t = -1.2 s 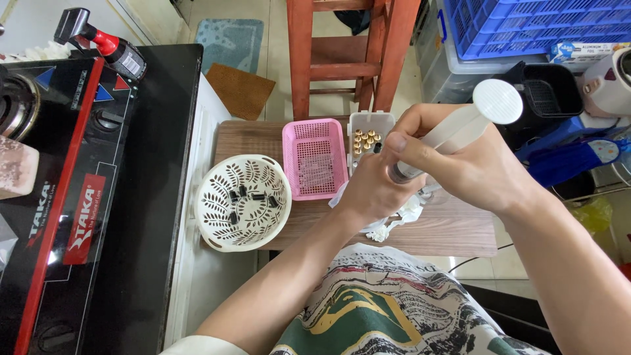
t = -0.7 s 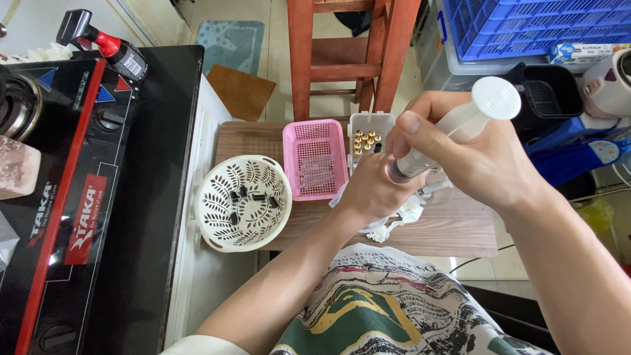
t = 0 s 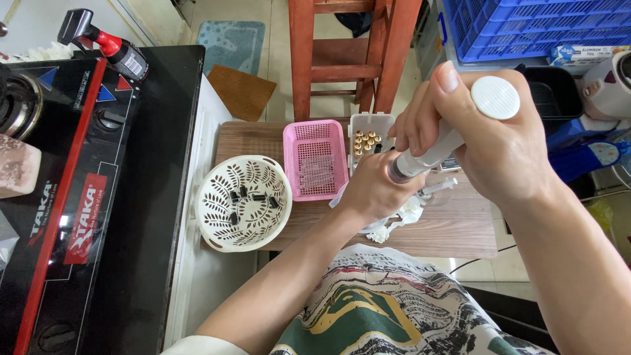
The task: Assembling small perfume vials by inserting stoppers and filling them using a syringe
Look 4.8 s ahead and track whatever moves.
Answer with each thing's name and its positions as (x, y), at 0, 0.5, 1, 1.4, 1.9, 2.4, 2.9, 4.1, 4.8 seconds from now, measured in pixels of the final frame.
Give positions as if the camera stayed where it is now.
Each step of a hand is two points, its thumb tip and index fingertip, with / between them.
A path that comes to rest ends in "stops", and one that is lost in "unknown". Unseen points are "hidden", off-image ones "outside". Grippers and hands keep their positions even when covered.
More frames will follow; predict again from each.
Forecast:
large plastic syringe with white plunger: (441, 141) (440, 141) (442, 138) (445, 130) (427, 122) (431, 122) (429, 133) (418, 125) (422, 124)
left hand: (427, 174)/(413, 183) (425, 174)/(403, 185) (425, 175)/(409, 181) (438, 171)/(428, 174) (421, 178)/(401, 148) (417, 182)/(402, 175) (415, 180)/(404, 178) (387, 186)/(389, 185) (390, 190)/(388, 179)
right hand: (433, 69)/(426, 146) (437, 64)/(436, 149) (448, 56)/(447, 145) (439, 72)/(416, 122) (423, 52)/(408, 100) (438, 51)/(419, 91) (434, 58)/(411, 114) (392, 156)/(407, 135) (392, 165)/(406, 142)

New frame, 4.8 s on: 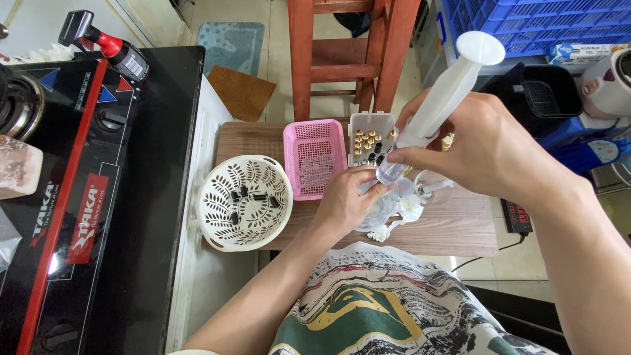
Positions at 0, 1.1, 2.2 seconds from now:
large plastic syringe with white plunger: (424, 120) (504, 118) (430, 169)
left hand: (391, 188)/(389, 177) (377, 183)/(373, 151) (327, 199)/(335, 212)
right hand: (395, 162)/(408, 139) (479, 125)/(491, 107) (408, 184)/(418, 172)

